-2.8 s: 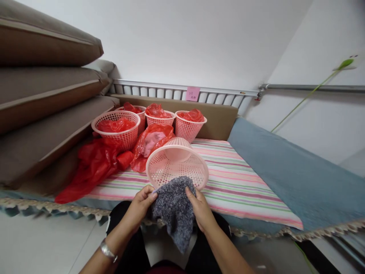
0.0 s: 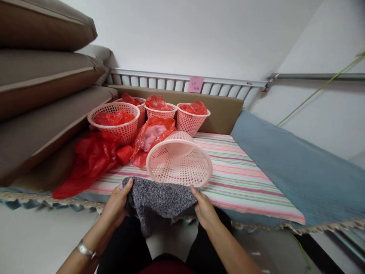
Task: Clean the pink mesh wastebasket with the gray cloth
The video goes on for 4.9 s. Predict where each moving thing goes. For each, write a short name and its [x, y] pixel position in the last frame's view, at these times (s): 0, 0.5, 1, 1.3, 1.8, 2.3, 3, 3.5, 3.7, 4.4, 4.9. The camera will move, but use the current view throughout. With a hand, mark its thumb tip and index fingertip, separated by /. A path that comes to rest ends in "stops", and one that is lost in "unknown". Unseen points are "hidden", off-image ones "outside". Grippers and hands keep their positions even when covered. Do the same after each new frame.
gray cloth: [159, 200] [155, 210] [159, 212] [164, 222] [163, 220] [168, 222] [179, 224] [185, 196] [185, 171] [169, 177] [179, 168]
left hand: [138, 179]/[140, 182] [140, 188]/[141, 184] [133, 190]/[135, 182] [131, 215]/[137, 199] [130, 205]/[129, 208] [164, 195]/[164, 198] [172, 207]/[172, 198] [152, 172]/[150, 167] [153, 168]/[149, 162] [155, 168]/[158, 167] [161, 172]/[165, 175]
right hand: [190, 186]/[186, 185] [179, 217]/[173, 204] [194, 201]/[191, 194] [195, 229]/[190, 208] [195, 208]/[194, 210] [174, 192]/[173, 199] [182, 204]/[178, 193] [186, 178]/[184, 173] [181, 162]/[183, 155] [166, 172]/[167, 169] [175, 154]/[175, 151]

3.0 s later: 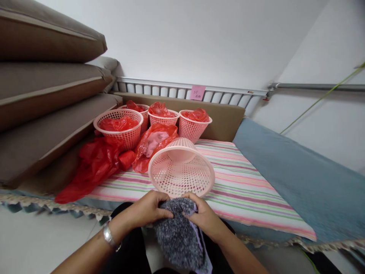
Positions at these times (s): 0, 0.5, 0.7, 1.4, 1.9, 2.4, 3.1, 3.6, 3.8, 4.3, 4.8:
pink mesh wastebasket: [181, 168] [181, 166] [182, 168] [182, 169] [192, 175] [186, 176] [189, 175] [185, 176] [184, 175] [187, 173] [183, 173]
gray cloth: [181, 234] [187, 204] [187, 179] [171, 185] [180, 175] [175, 179] [182, 175] [169, 192] [168, 192] [180, 177] [165, 195]
left hand: [174, 215]/[174, 206] [154, 179]/[152, 173] [154, 174]/[151, 169] [157, 174]/[160, 173] [163, 179]/[166, 182] [160, 177]/[163, 179] [162, 177]/[165, 182] [159, 175]/[162, 177] [159, 176]/[162, 180] [160, 176]/[163, 180] [158, 175]/[163, 174]
right hand: [184, 213]/[180, 202] [188, 186]/[186, 181] [183, 169]/[185, 162] [167, 179]/[169, 176] [177, 160]/[176, 158] [171, 169]/[174, 166] [180, 163]/[181, 161] [168, 183]/[168, 177] [168, 188]/[166, 181] [180, 165]/[180, 163] [166, 192]/[165, 182]

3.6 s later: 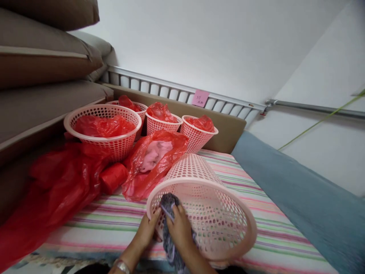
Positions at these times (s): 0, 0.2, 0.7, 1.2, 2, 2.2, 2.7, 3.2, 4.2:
pink mesh wastebasket: [198, 208] [197, 206] [201, 203] [197, 205] [196, 198] [193, 198] [195, 203] [196, 201] [197, 201]
gray cloth: [172, 228] [171, 229] [184, 200] [168, 236] [179, 198] [171, 214] [179, 232] [180, 200] [180, 200]
left hand: [162, 207]/[164, 206] [162, 207]/[164, 210] [163, 208]/[166, 210] [163, 208]/[167, 204] [160, 208]/[162, 199] [160, 207]/[162, 198] [159, 214]/[160, 205] [160, 214]/[159, 200] [159, 209]/[160, 202]
right hand: [172, 214]/[170, 202] [171, 222]/[168, 209] [184, 184]/[183, 180] [170, 231]/[167, 213] [177, 179]/[177, 174] [171, 196]/[171, 187] [181, 228]/[177, 212] [176, 178]/[174, 174] [177, 180]/[175, 176]

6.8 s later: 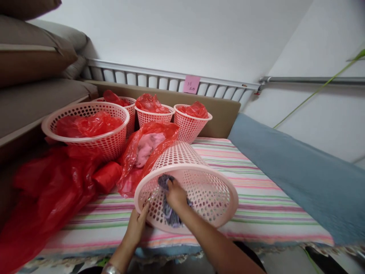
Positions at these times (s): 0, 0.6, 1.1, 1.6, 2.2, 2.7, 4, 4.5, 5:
pink mesh wastebasket: [185, 188] [200, 192] [194, 185] [186, 187] [190, 185] [186, 186] [196, 194] [198, 190] [190, 192]
gray cloth: [171, 203] [180, 213] [178, 184] [171, 228] [178, 184] [172, 235] [179, 230] [180, 188] [168, 230]
left hand: [149, 201]/[151, 192] [169, 209]/[168, 204] [160, 200]/[159, 191] [152, 196]/[153, 191] [157, 199]/[157, 191] [154, 199]/[154, 194] [165, 209]/[164, 199] [165, 206]/[164, 195] [155, 201]/[155, 193]
right hand: [169, 192]/[166, 183] [183, 198]/[179, 190] [178, 167]/[179, 162] [170, 233]/[164, 218] [173, 166]/[172, 162] [168, 228]/[162, 212] [181, 223]/[175, 209] [177, 172]/[175, 168] [171, 217]/[167, 204]

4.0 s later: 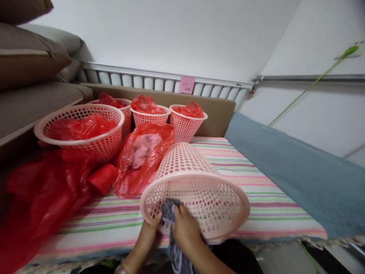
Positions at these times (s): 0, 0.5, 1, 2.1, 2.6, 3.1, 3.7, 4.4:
pink mesh wastebasket: [192, 193] [193, 189] [186, 191] [181, 189] [185, 186] [186, 186] [182, 187] [186, 186]
gray cloth: [175, 230] [177, 188] [165, 230] [165, 210] [170, 192] [172, 187] [169, 203] [171, 191]
left hand: [160, 209]/[160, 199] [161, 206]/[160, 196] [151, 202]/[152, 194] [146, 198]/[148, 192] [150, 201]/[151, 194] [151, 202]/[152, 194] [150, 202]/[151, 194] [152, 203]/[154, 195]
right hand: [177, 222]/[172, 208] [174, 172]/[172, 168] [167, 217]/[163, 204] [166, 199]/[162, 191] [170, 177]/[168, 173] [169, 171]/[168, 169] [167, 192]/[164, 184] [168, 176]/[166, 172]

